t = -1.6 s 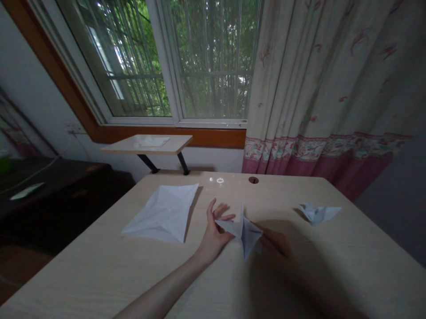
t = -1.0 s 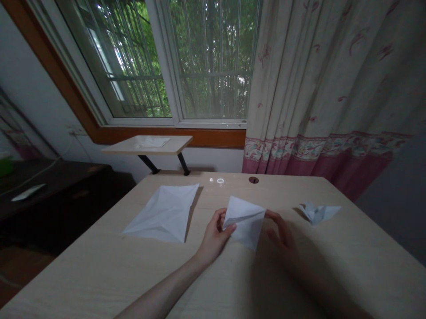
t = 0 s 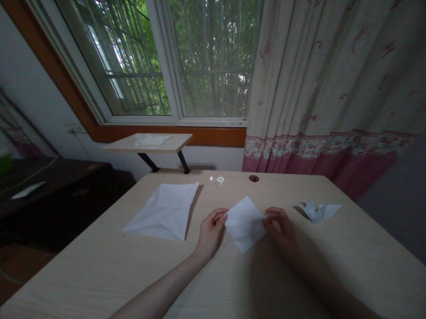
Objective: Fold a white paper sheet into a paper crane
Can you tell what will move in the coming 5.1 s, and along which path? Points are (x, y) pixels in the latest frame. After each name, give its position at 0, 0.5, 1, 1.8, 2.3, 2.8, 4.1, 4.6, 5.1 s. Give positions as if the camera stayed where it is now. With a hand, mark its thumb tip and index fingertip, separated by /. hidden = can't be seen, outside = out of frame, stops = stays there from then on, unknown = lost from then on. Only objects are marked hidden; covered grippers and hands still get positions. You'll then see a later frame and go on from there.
folded white paper sheet: (245, 224) (247, 236) (241, 237) (241, 230) (242, 231) (243, 236) (243, 233) (246, 233) (248, 234)
left hand: (228, 215)/(229, 213) (231, 223)/(234, 219) (228, 228)/(236, 218) (238, 239)/(243, 224) (224, 231)/(239, 221) (225, 227)/(237, 222) (246, 253)/(237, 207) (246, 251)/(239, 212) (245, 252)/(245, 224)
right hand: (266, 220)/(268, 214) (267, 221)/(265, 216) (259, 237)/(239, 226) (253, 238)/(245, 220) (252, 242)/(246, 225) (252, 259)/(245, 232) (260, 238)/(247, 230) (259, 222)/(255, 219) (260, 221)/(257, 219)

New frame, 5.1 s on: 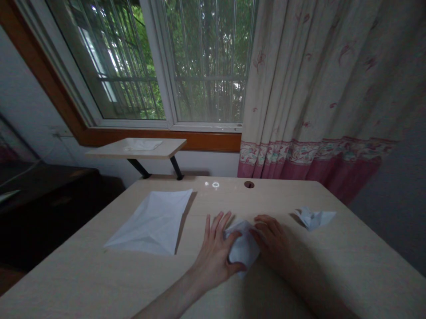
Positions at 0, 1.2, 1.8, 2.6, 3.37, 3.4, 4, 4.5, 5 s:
left hand: (241, 266)/(241, 234) (243, 273)/(239, 227) (244, 274)/(241, 240) (241, 249)/(238, 228) (239, 255)/(239, 233) (239, 255)/(239, 233) (238, 256)/(238, 234) (239, 257)/(239, 233) (241, 258)/(234, 235)
right hand: (256, 231)/(253, 228) (258, 234)/(246, 229) (261, 243)/(250, 244) (257, 240)/(245, 228) (256, 234)/(246, 231) (256, 235)/(246, 231) (257, 238)/(244, 232) (256, 237)/(245, 232) (253, 238)/(250, 234)

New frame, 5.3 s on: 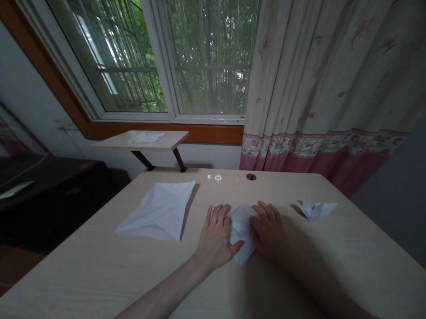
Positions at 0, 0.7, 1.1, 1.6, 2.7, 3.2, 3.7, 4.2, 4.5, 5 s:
left hand: (244, 244)/(233, 223) (228, 230)/(233, 225) (230, 231)/(233, 222) (236, 233)/(233, 224) (242, 240)/(239, 222) (244, 242)/(235, 222) (246, 242)/(234, 222) (245, 243)/(233, 223) (242, 243)/(233, 222) (241, 240)/(237, 224)
right hand: (253, 228)/(251, 224) (257, 225)/(251, 222) (257, 223)/(252, 221) (253, 225)/(250, 223) (252, 226)/(245, 222) (252, 226)/(247, 224) (252, 227)/(248, 222) (252, 227)/(250, 225) (262, 227)/(253, 223) (265, 224)/(253, 221)

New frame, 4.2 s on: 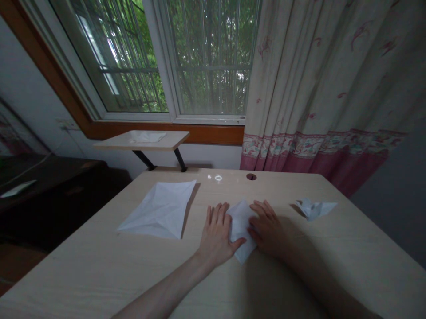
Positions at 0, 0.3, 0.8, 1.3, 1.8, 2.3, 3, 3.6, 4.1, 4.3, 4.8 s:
left hand: (245, 242)/(233, 223) (242, 242)/(233, 221) (241, 239)/(237, 223) (227, 227)/(231, 227) (232, 234)/(234, 239) (241, 231)/(238, 231) (240, 231)/(232, 233) (237, 232)/(238, 211) (238, 233)/(241, 219) (238, 233)/(241, 222) (236, 237)/(241, 223)
right hand: (252, 227)/(250, 224) (262, 226)/(253, 222) (265, 223)/(253, 220) (262, 223)/(256, 219) (264, 223)/(259, 219) (259, 225)/(255, 226) (255, 223)/(252, 222) (252, 224)/(251, 206) (252, 226)/(243, 218) (251, 228)/(241, 220) (252, 231)/(240, 220)

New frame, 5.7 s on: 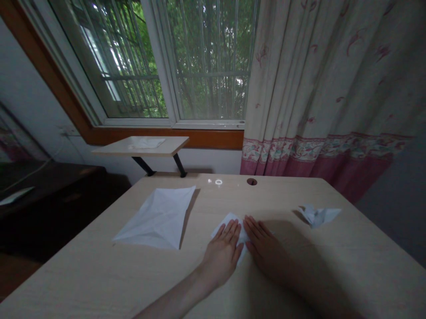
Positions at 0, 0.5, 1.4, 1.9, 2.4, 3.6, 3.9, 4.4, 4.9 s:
folded white paper sheet: (242, 236) (242, 237) (243, 236) (242, 242) (243, 245) (243, 242) stops
left hand: (242, 245)/(242, 227) (241, 246)/(243, 226) (241, 244)/(242, 226) (238, 242)/(241, 238) (239, 245)/(245, 244) (238, 242)/(243, 240) (234, 240)/(240, 244) (242, 247)/(244, 247) (236, 245)/(243, 233)
right hand: (249, 243)/(242, 225) (250, 243)/(242, 225) (262, 235)/(248, 226) (255, 238)/(248, 236) (255, 244)/(247, 242) (258, 240)/(250, 238) (262, 235)/(252, 232) (262, 230)/(252, 224) (256, 240)/(242, 234)

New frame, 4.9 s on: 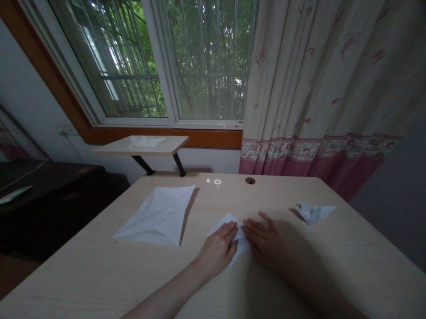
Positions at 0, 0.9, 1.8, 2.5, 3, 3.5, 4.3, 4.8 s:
left hand: (235, 242)/(241, 230) (236, 242)/(241, 228) (237, 243)/(242, 223) (237, 237)/(234, 218) (232, 228)/(234, 225) (237, 235)/(239, 232) (237, 239)/(242, 239) (236, 237)/(240, 235)
right hand: (254, 236)/(241, 231) (254, 241)/(243, 226) (254, 241)/(243, 225) (253, 236)/(245, 223) (256, 235)/(245, 221) (253, 233)/(250, 235) (252, 237)/(249, 242) (255, 234)/(251, 237)

